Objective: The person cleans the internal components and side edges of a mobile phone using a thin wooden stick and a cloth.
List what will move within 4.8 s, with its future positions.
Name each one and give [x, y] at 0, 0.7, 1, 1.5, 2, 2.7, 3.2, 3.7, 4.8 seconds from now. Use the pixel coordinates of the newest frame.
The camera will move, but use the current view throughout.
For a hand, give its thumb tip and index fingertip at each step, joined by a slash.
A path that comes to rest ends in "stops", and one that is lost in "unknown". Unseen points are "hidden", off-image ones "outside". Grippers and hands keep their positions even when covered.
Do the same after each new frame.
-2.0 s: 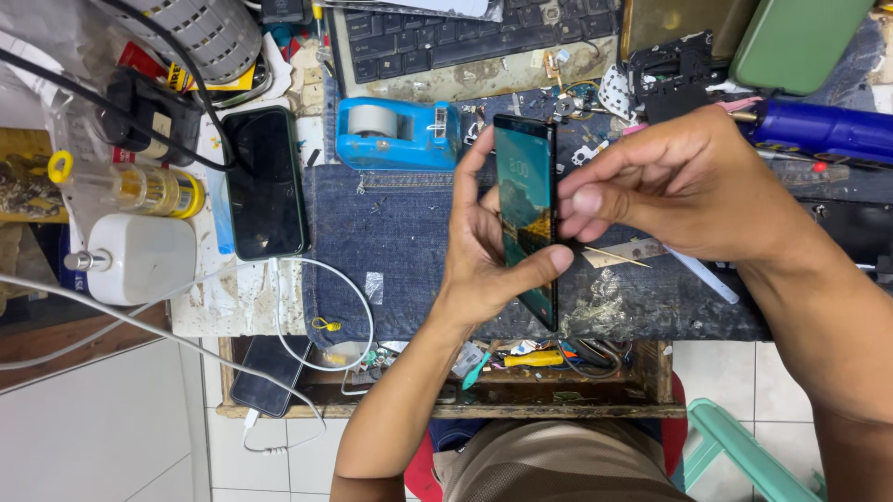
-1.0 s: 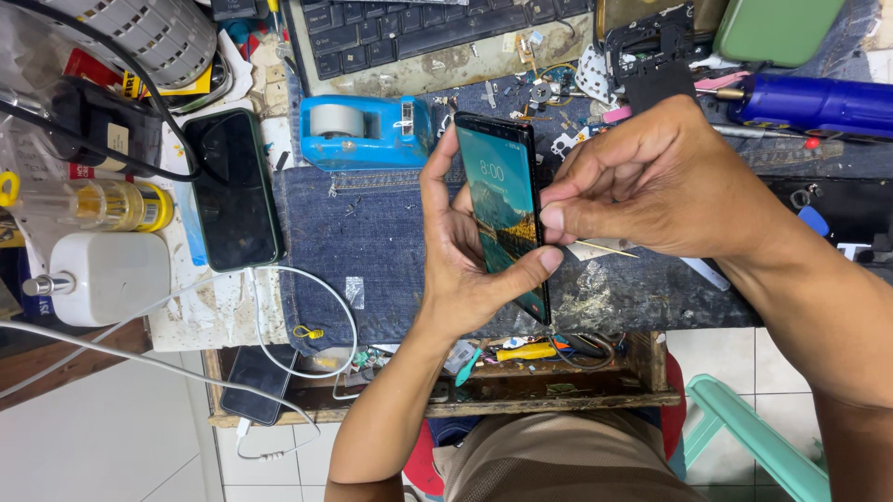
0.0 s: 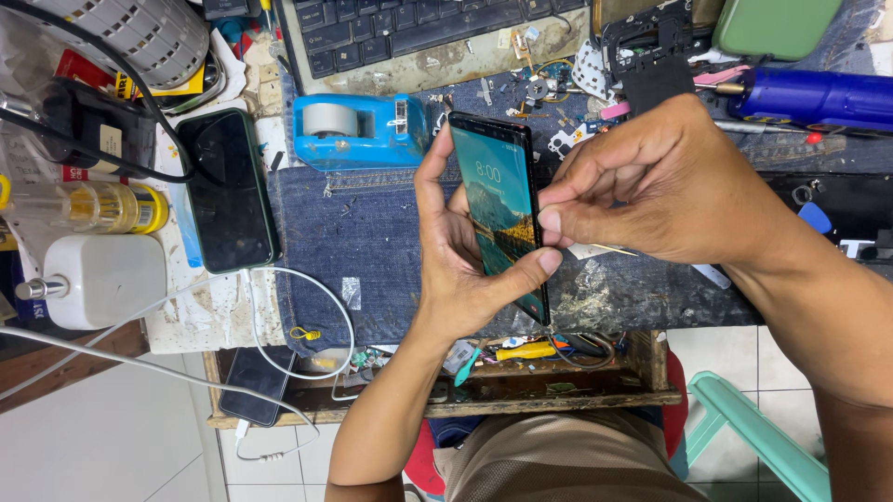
black smartphone with open back: [500, 213] [503, 213] [502, 213] [503, 220] [473, 210] [469, 232] [485, 267] [489, 271] [484, 276]
left hand: [552, 252]/[448, 129] [558, 251]/[447, 139] [553, 252]/[449, 131] [544, 262]/[465, 131] [515, 251]/[438, 127] [487, 273]/[463, 142] [511, 298]/[518, 183] [509, 303]/[528, 193] [502, 300]/[538, 206]
right hand: [556, 224]/[549, 206] [564, 222]/[557, 205] [562, 222]/[551, 202] [555, 230]/[543, 213] [592, 214]/[581, 197] [593, 207]/[570, 199] [545, 249]/[528, 238] [545, 249]/[527, 245] [545, 256]/[523, 249]

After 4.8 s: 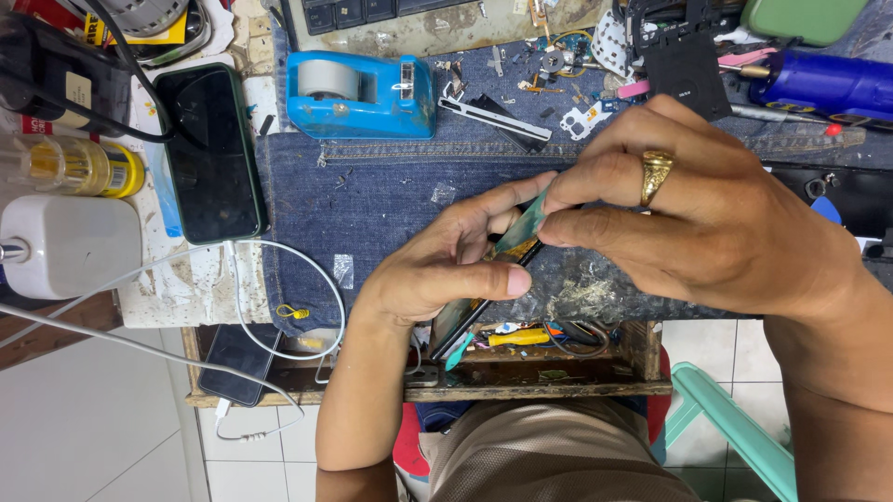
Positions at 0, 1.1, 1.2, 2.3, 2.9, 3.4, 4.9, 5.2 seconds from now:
black smartphone with open back: [500, 257] [501, 255] [500, 255] [515, 251] [519, 242] [516, 239] [489, 198] [488, 196]
left hand: [519, 284]/[557, 183] [519, 281]/[562, 187] [517, 281]/[561, 185] [548, 268]/[557, 175] [548, 274]/[525, 160] [542, 271]/[514, 151] [532, 237]/[416, 120] [533, 235]/[421, 114]
right hand: [571, 238]/[552, 230] [580, 229]/[556, 224] [577, 234]/[554, 225] [585, 253]/[565, 234] [575, 245]/[554, 214] [560, 253]/[555, 232] [554, 210]/[550, 184] [556, 208]/[547, 179]

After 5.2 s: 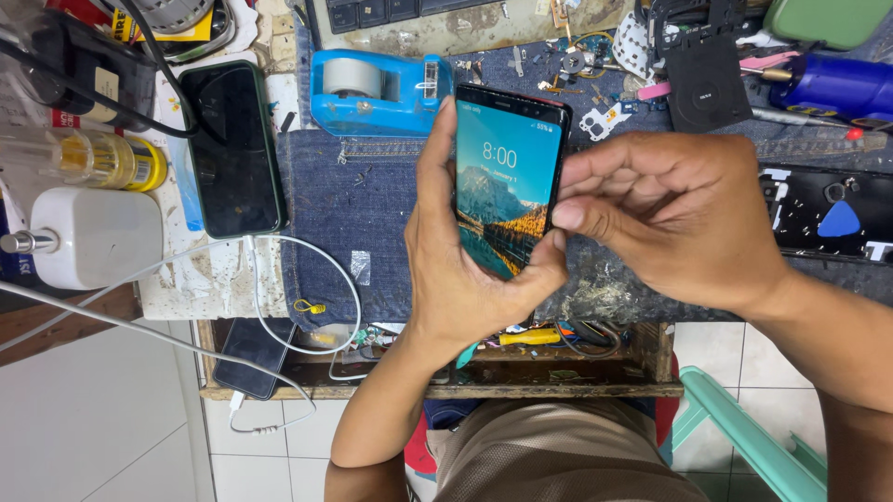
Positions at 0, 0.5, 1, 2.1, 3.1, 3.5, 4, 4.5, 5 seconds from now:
left hand: [547, 235]/[442, 114] [552, 227]/[436, 111] [554, 226]/[438, 113] [554, 235]/[435, 120] [552, 239]/[451, 116] [555, 234]/[452, 116] [550, 237]/[453, 120] [547, 237]/[448, 116] [538, 241]/[463, 110]
right hand: [571, 209]/[562, 180] [573, 214]/[561, 191] [575, 215]/[565, 196] [577, 220]/[575, 201] [579, 212]/[570, 199] [574, 212]/[572, 200] [579, 214]/[574, 198] [571, 217]/[567, 198] [609, 253]/[614, 242]

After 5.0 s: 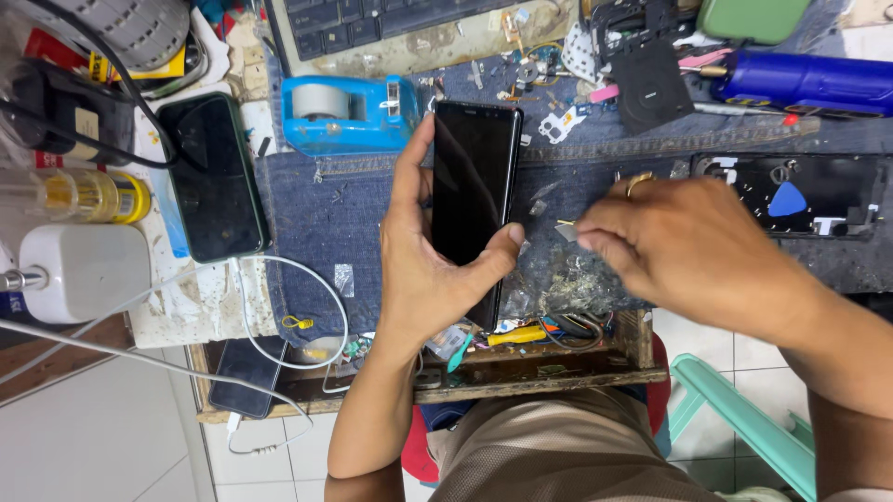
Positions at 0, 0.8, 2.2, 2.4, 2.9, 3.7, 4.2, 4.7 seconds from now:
black smartphone with open back: [472, 202] [505, 211] [554, 213] [565, 205] [587, 220] [591, 219] [534, 181] [529, 186]
thin wooden stick: [569, 223] [604, 226] [703, 273] [703, 273] [703, 273] [703, 273] [703, 273] [647, 252]
pale metal tweezers: hidden hidden hidden [713, 247] [713, 247] [696, 234] [685, 225] [675, 216]
left hand: [510, 235]/[427, 116] [557, 246]/[461, 118] [518, 206]/[592, 173] [529, 228]/[570, 154] [470, 166]/[534, 172] [483, 246]/[524, 137] [439, 214]/[439, 113] [435, 208]/[439, 114]
right hand: [582, 242]/[587, 231] [614, 230]/[617, 218] [635, 240]/[645, 192] [575, 277]/[619, 173] [618, 265]/[641, 204] [691, 175]/[647, 156] [689, 222]/[695, 200] [622, 248]/[626, 225]

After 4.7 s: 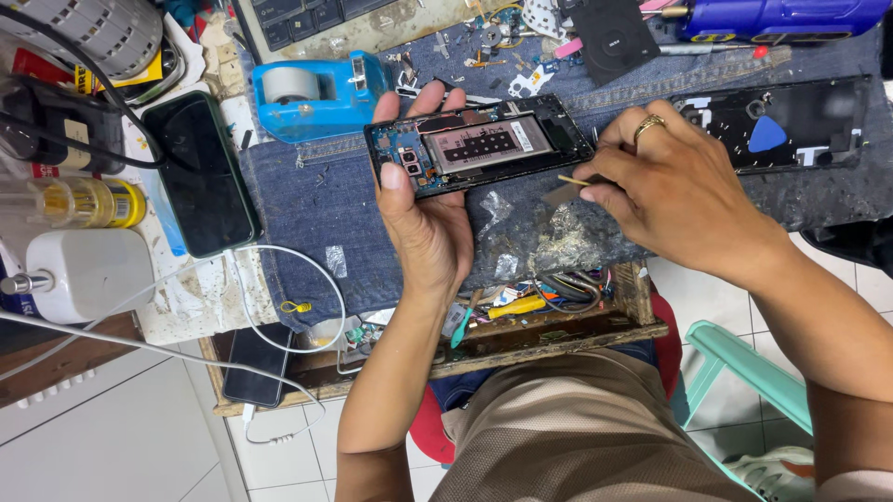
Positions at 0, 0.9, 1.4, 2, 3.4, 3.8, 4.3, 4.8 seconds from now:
black smartphone with open back: [477, 145] [459, 137] [461, 137] [483, 152] [486, 159] stops
thin wooden stick: [580, 183] [557, 185] [505, 204] stops
flat metal razor blade: [565, 194] [543, 190] hidden hidden [471, 206] stops
pale metal tweezers: [618, 166] [594, 180] stops
left hand: [384, 170]/[390, 93] [364, 164]/[369, 94] [366, 162]/[372, 93] [401, 157]/[405, 100] [428, 164]/[416, 104] stops
right hand: [587, 201]/[587, 177] [580, 202]/[569, 183] [579, 197]/[560, 179] [540, 194]/[533, 196] [503, 209]/[502, 201] [500, 214]/[497, 206] [515, 219]/[499, 209] [496, 215]/[496, 212]

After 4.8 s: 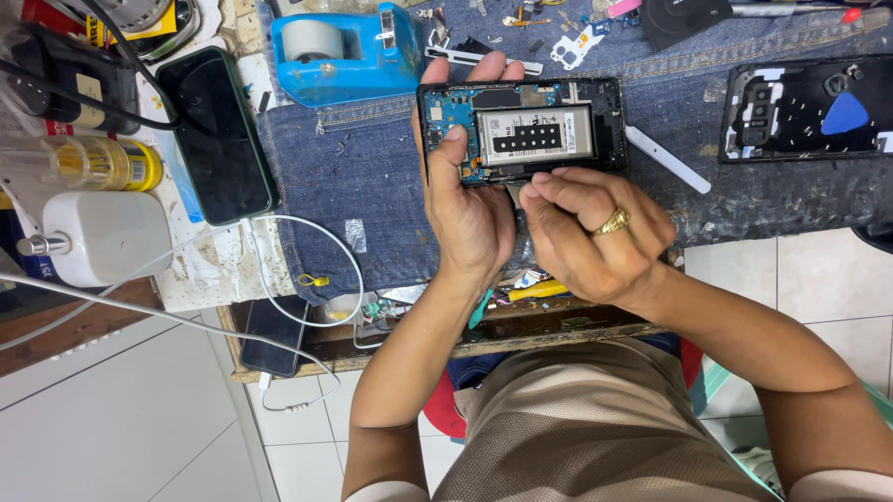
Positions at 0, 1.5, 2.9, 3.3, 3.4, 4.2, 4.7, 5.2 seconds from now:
black smartphone with open back: [522, 132] [539, 134] [553, 123] [554, 121] [554, 121] [546, 129] [542, 127] [537, 140]
flat metal razor blade: [516, 192] [532, 173] [539, 157] [537, 147] [539, 145] hidden hidden hidden
left hand: [455, 127]/[442, 62] [435, 133]/[449, 100] [509, 128]/[450, 81] [507, 123]/[453, 84] [507, 120]/[456, 83] [507, 141]/[466, 95] [497, 146]/[462, 96] [492, 140]/[463, 119]
right hand: [532, 191]/[534, 189] [567, 181]/[548, 168] [558, 148]/[554, 139] [566, 142]/[552, 132] [560, 138]/[551, 129] [588, 159]/[563, 140] [589, 175]/[553, 149] [559, 208]/[534, 181]

